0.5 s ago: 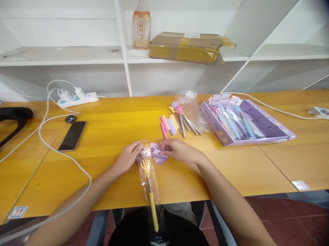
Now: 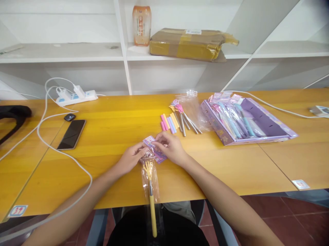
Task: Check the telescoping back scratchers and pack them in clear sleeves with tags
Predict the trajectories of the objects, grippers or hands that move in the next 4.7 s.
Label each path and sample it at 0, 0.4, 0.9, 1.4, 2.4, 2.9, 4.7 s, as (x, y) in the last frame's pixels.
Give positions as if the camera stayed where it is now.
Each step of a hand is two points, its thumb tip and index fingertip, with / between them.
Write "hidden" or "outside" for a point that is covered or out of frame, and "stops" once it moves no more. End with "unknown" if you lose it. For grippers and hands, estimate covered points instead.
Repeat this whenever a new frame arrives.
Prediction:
yellow back scratcher in clear sleeve: (151, 191) (152, 192) (152, 193) (153, 193) (152, 189) (152, 187) (226, 119)
left hand: (149, 149)/(151, 149) (152, 154)/(153, 149) (151, 153)/(153, 150) (150, 154)/(152, 150) (152, 156)/(149, 144) (151, 157)/(147, 140) (138, 140)/(139, 140)
right hand: (152, 143)/(156, 142) (152, 144)/(154, 143) (152, 148)/(150, 145) (156, 146)/(149, 145) (157, 142)/(149, 143) (159, 137)/(155, 137) unknown

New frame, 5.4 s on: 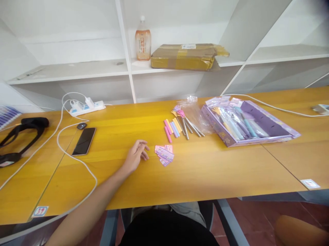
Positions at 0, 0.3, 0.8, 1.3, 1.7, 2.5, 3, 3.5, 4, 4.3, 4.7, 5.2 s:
pink telescoping back scratcher: (190, 124) (190, 124) (190, 124) (190, 124) (187, 119) (167, 131) (163, 137) (172, 132) (174, 133) (172, 134) (170, 136) (171, 143)
pink handle grip: (168, 135) (168, 135) (168, 135) (168, 135) (168, 135) (161, 130) (143, 148) (148, 147) (149, 149) (149, 150) (149, 151) (152, 151)
left hand: (146, 143)/(146, 145) (146, 144)/(145, 144) (146, 144)/(146, 144) (146, 143)/(145, 144) (146, 143)/(146, 144) (147, 145)/(148, 144) (145, 142)/(148, 145) (152, 149)/(155, 148) (152, 151)/(155, 153) (153, 152)/(153, 158) (154, 153)/(153, 160) (157, 155)/(157, 160)

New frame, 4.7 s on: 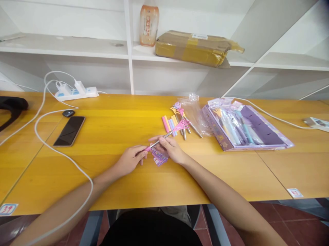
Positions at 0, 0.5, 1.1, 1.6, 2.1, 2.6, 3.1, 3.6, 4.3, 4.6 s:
pink telescoping back scratcher: (168, 135) (168, 142) (165, 142) (161, 145) (159, 146) (155, 141) (158, 153) (165, 150) (173, 160) (174, 161)
pink handle grip: (144, 152) (147, 153) (148, 154) (147, 155) (145, 152) (140, 146) (125, 151) (107, 157) (102, 167) (103, 169)
left hand: (148, 151)/(146, 159) (151, 154)/(150, 159) (151, 155)/(146, 163) (151, 155)/(146, 164) (150, 153)/(146, 161) (143, 148)/(143, 146) (146, 156)/(148, 153) (107, 158)/(114, 153) (103, 167)/(109, 160) (103, 170)/(105, 166)
right hand: (159, 138)/(150, 142) (158, 151)/(149, 149) (163, 132)/(154, 143) (158, 138)/(148, 148) (156, 140)/(144, 144) (164, 141)/(160, 141) (166, 155)/(163, 153) (219, 151)/(210, 149) (243, 157)/(238, 155) (241, 159)/(236, 157)

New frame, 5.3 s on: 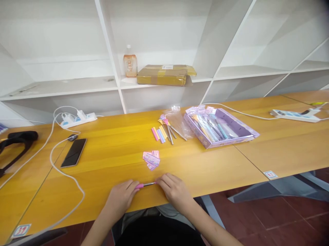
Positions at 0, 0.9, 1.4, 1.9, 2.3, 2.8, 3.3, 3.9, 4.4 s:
pink telescoping back scratcher: (151, 184) (154, 182) (164, 170) (164, 173) (164, 172) (165, 174) (157, 183) stops
pink handle grip: (138, 187) (140, 186) (105, 182) (105, 185) (107, 184) (110, 186) (143, 183) stops
left hand: (139, 188)/(140, 185) (134, 191)/(147, 181) (100, 186)/(115, 178) (100, 188)/(111, 181) (99, 187)/(112, 181) (102, 189)/(120, 181) (142, 184)/(152, 178) (142, 184)/(152, 178) (143, 186)/(151, 181)
right hand: (161, 182)/(157, 182) (162, 180)/(158, 181) (212, 162)/(210, 162) (216, 164)/(215, 164) (216, 163)/(214, 163) (212, 163)/(209, 163) (162, 181)/(162, 185) (165, 177)/(164, 183) (165, 180)/(166, 186)

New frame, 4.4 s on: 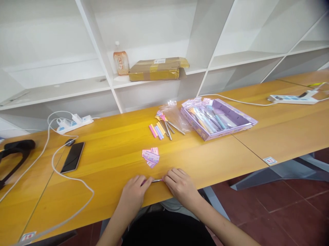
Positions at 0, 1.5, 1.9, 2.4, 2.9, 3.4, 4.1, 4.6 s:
pink telescoping back scratcher: (158, 180) (164, 173) (167, 178) (163, 180) (150, 179) (144, 153) (133, 142) (136, 141)
pink handle grip: (144, 182) (106, 190) (108, 197) hidden hidden hidden (128, 149) (129, 152)
clear plastic sleeve: hidden hidden hidden hidden hidden hidden (177, 116) (173, 122)
left hand: (144, 185)/(152, 179) (99, 194)/(111, 185) (102, 203)/(112, 193) (134, 197)/(145, 188) (142, 184)/(150, 180) (136, 157)/(141, 154) (129, 148)/(130, 142) (132, 151)/(137, 150)
right hand: (165, 178)/(167, 184) (219, 157)/(219, 158) (222, 159)/(222, 161) (188, 169)/(184, 171) (155, 174)/(159, 179) (151, 152)/(151, 152) (183, 122)/(184, 122) (166, 122)/(162, 119)

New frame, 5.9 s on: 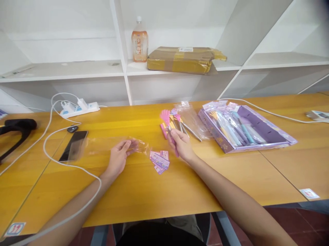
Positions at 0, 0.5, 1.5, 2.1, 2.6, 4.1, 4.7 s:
pink telescoping back scratcher: (170, 128) (152, 151) (128, 142) (123, 140) (132, 142) (137, 170) (146, 194)
pink handle grip: (174, 143) (164, 160) (146, 150) (135, 149) (142, 156) (143, 192) (148, 224)
clear plastic sleeve: (109, 147) (104, 135) (120, 138) (126, 143) (131, 142) (138, 174) (146, 198)
left hand: (131, 141)/(133, 142) (122, 137)/(123, 139) (133, 144)/(134, 145) (136, 146)/(138, 148) (151, 166)/(150, 162) (133, 143)/(132, 143) (141, 150)/(141, 159)
right hand: (171, 131)/(164, 135) (155, 151)/(154, 159) (154, 161)/(151, 153) (152, 163)/(150, 160) (147, 162)/(149, 154) (150, 183)/(156, 182) (159, 153)/(160, 153)

